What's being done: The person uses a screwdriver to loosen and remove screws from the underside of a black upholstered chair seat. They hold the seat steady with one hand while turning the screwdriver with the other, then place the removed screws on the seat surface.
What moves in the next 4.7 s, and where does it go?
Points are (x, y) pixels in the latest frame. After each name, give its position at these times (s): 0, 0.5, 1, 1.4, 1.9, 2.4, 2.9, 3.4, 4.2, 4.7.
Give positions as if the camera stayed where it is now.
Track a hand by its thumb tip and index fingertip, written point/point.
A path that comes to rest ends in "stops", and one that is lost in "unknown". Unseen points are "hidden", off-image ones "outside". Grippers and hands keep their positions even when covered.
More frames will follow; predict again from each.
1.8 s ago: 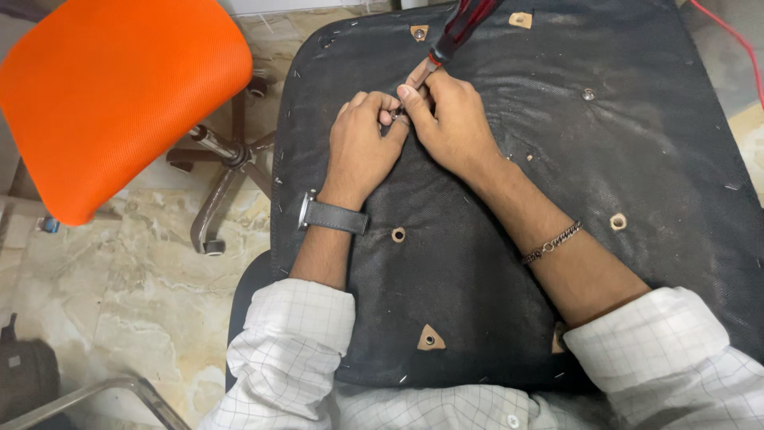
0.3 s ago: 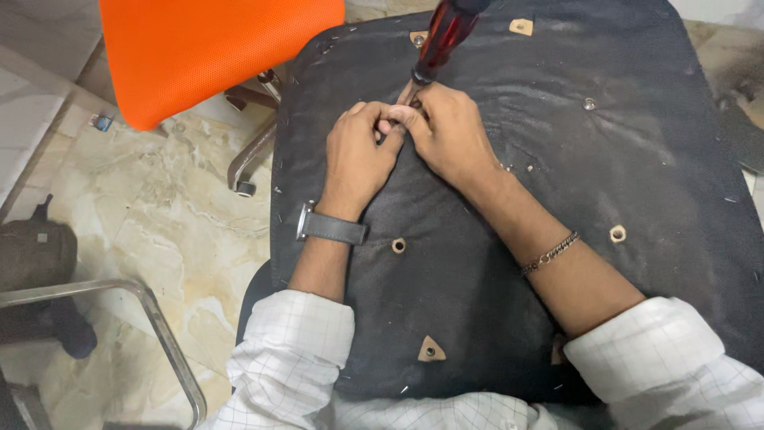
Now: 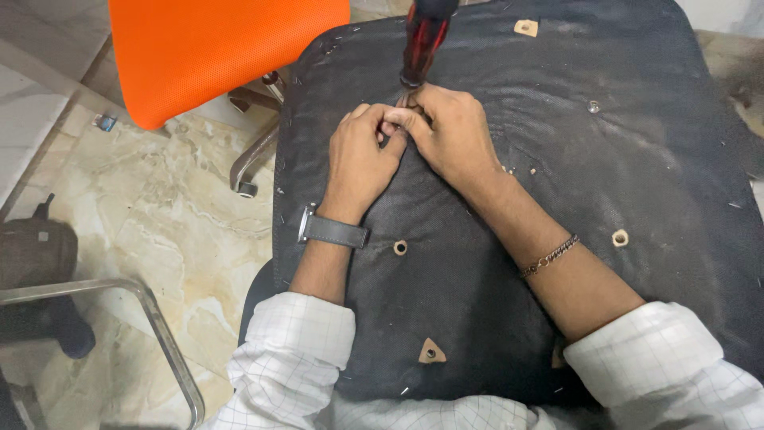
red and black screwdriver: (423, 45) (392, 47) (390, 54) (439, 46) (523, 33) (620, 68) (586, 97) (685, 100) (643, 73) outside
left hand: (397, 133)/(393, 124) (407, 129)/(398, 119) (418, 123)/(404, 116) (433, 122)/(421, 112) (451, 120)/(443, 106) (503, 113)/(500, 102) (534, 107)/(528, 98) (561, 120)/(571, 107) (570, 116)/(560, 105) (577, 112)/(562, 109)
right hand: (393, 109)/(408, 108) (388, 111)/(410, 110) (398, 108)/(417, 109) (420, 101)/(440, 100) (446, 92)/(455, 96) (525, 86)/(521, 101) (535, 97)/(536, 107) (614, 94)/(602, 110) (620, 87)/(619, 106) (669, 108)/(650, 129)

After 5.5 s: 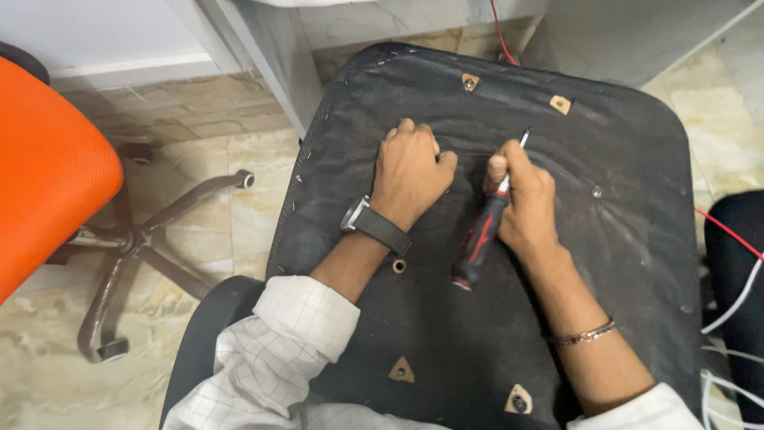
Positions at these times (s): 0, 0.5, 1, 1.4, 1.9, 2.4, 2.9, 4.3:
red and black screwdriver: (483, 229) (521, 222) (519, 223) (543, 165) (544, 100) (497, 82) (498, 71) (414, 70)
left hand: (446, 157)/(430, 155) (430, 160)/(417, 154) (437, 145)/(427, 142) (425, 132)/(418, 124) (447, 151)/(446, 138) (427, 135)/(427, 125) (429, 135)/(428, 123) (416, 137)/(416, 126)
right hand: (491, 155)/(501, 175) (483, 148)/(473, 152) (478, 140)/(461, 133) (477, 111)/(466, 118) (451, 105)/(468, 132) (443, 111)/(441, 118) (444, 101)/(443, 114) (412, 114)/(426, 124)

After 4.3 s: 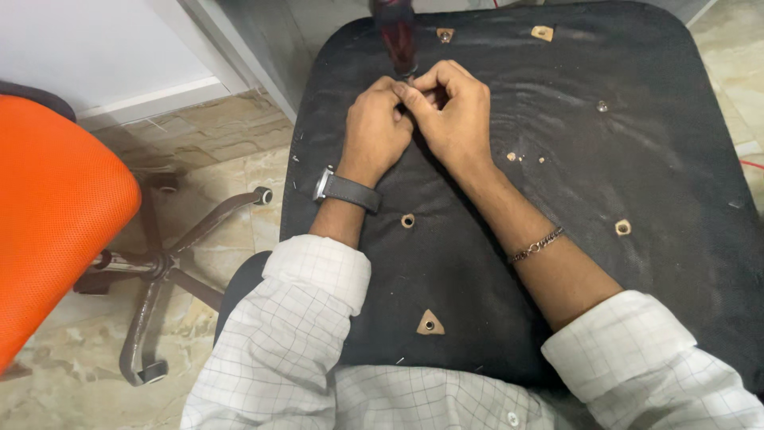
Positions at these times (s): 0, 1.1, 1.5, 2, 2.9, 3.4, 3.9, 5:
red and black screwdriver: (398, 36) (421, 44) (450, 39) (524, 27) (613, 33) (560, 32) (528, 36) (550, 50)
left hand: (410, 110)/(410, 98) (430, 109)/(428, 98) (451, 102)/(449, 91) (454, 95)/(452, 93) (511, 91)/(510, 81) (509, 91)/(514, 78) (499, 95)/(500, 84) (504, 94)/(509, 88)
right hand: (401, 85)/(417, 94) (419, 85)/(431, 89) (442, 86)/(455, 90) (455, 77)/(461, 81) (520, 67)/(525, 77) (510, 63)/(523, 71) (493, 64)/(514, 87) (503, 73)/(512, 80)

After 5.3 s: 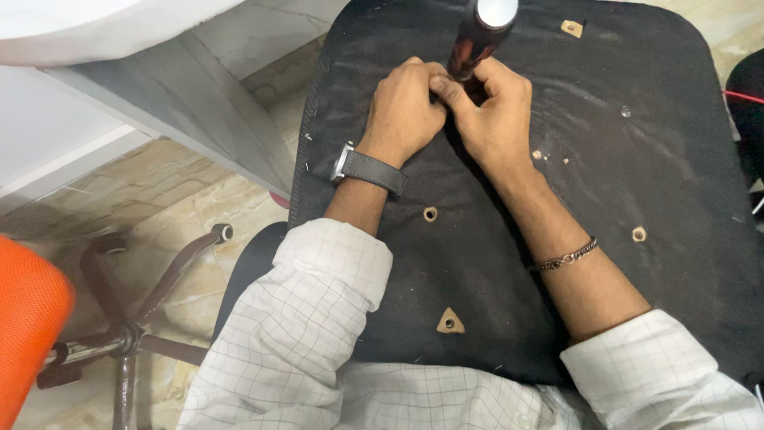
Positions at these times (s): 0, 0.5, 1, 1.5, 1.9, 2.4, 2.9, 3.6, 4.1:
red and black screwdriver: (476, 43) (468, 41) (485, 20) (485, 20) (476, 17) (489, 9) (501, 12) (441, 29) (467, 16)
left hand: (442, 95)/(445, 85) (438, 93)/(442, 79) (444, 97)/(441, 80) (442, 96)/(438, 90) (441, 95)/(436, 96) (442, 92)/(438, 94) (444, 94)/(440, 93) (433, 86)/(426, 70) (436, 95)/(426, 87)
right hand: (434, 77)/(447, 80) (433, 79)/(453, 84) (454, 68)/(450, 72) (453, 64)/(462, 72) (451, 63)/(460, 67) (457, 59)/(452, 63) (456, 58)/(469, 64) (427, 68)/(432, 73) (440, 64)/(437, 74)

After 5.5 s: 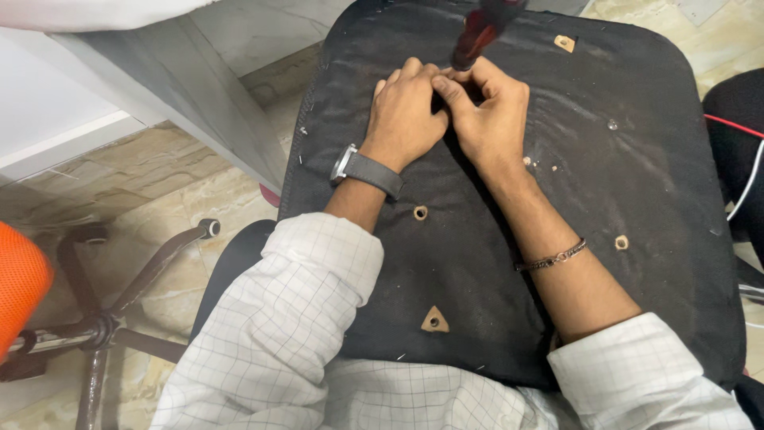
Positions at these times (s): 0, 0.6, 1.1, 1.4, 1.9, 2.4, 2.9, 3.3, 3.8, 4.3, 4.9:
red and black screwdriver: (480, 33) (469, 34) (369, 48) (338, 84) (370, 51) (443, 5) (419, 1) (406, 31) (407, 27) (397, 29) (393, 35)
black screw: hidden hidden hidden hidden hidden hidden hidden (328, 118) (323, 115) (302, 122) (290, 124)
left hand: (442, 110)/(438, 75) (430, 109)/(424, 80) (344, 119)/(337, 109) (338, 131)/(328, 112) (371, 119)/(367, 103) (380, 116)/(384, 98) (364, 114)/(361, 94) (262, 103)/(268, 94) (207, 105)/(201, 104) (198, 145)/(192, 146) (197, 150)/(193, 147)
right hand: (439, 76)/(445, 78) (423, 79)/(432, 79) (329, 108)/(338, 104) (315, 124)/(327, 115) (352, 104)/(372, 104) (385, 75)/(398, 80) (365, 75)/(373, 81) (327, 98)/(338, 105) (326, 91)/(329, 101) (307, 97)/(309, 108) (294, 101)/(295, 113)

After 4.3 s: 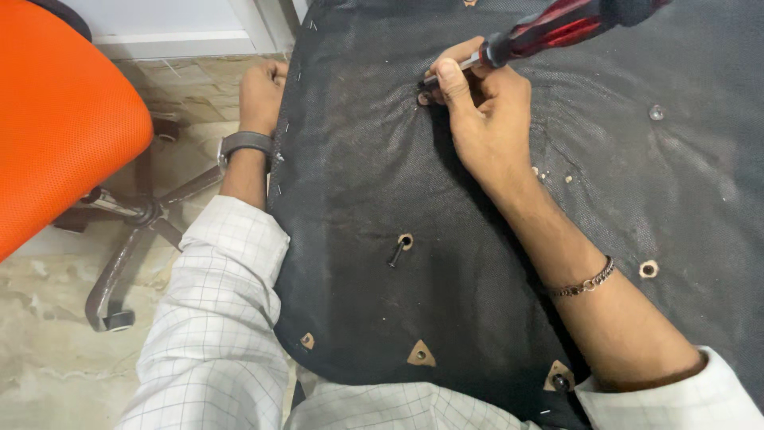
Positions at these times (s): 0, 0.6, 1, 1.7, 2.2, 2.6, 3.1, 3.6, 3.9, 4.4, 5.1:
red and black screwdriver: (549, 30) (542, 35) (557, 49) (486, 99) (624, 56) (642, 74) (643, 71) (618, 67) (561, 38) (484, 21) (454, 25)
black screw: (398, 252) (398, 252) (398, 252) (398, 252) (398, 252) (437, 219) (472, 190) (464, 249) stops
black screw: hidden hidden hidden hidden (404, 135) (409, 147) (416, 162) (423, 177) stops
black screw: (427, 82) (416, 81) (423, 86) (412, 105) (494, 97) (537, 94) (517, 108) (498, 101) (450, 92) hidden hidden
left hand: (299, 82)/(293, 82) (294, 88)/(290, 84) (258, 53)/(277, 75) (262, 78)/(265, 97) (416, 134)/(397, 133) (506, 316)/(497, 214) (480, 139)/(474, 106) (455, 109)/(459, 93) (448, 104)/(429, 97) (417, 104)/(403, 102) (414, 111)/(407, 103)
right hand: (444, 62)/(438, 73) (431, 61)/(424, 73) (441, 69)/(431, 79) (424, 95)/(416, 105) (521, 76)/(499, 92) (576, 74)/(550, 87) (554, 83)/(534, 98) (526, 80)/(507, 93) (480, 65)/(465, 78) (423, 66)/(423, 73) (411, 80)/(430, 91)

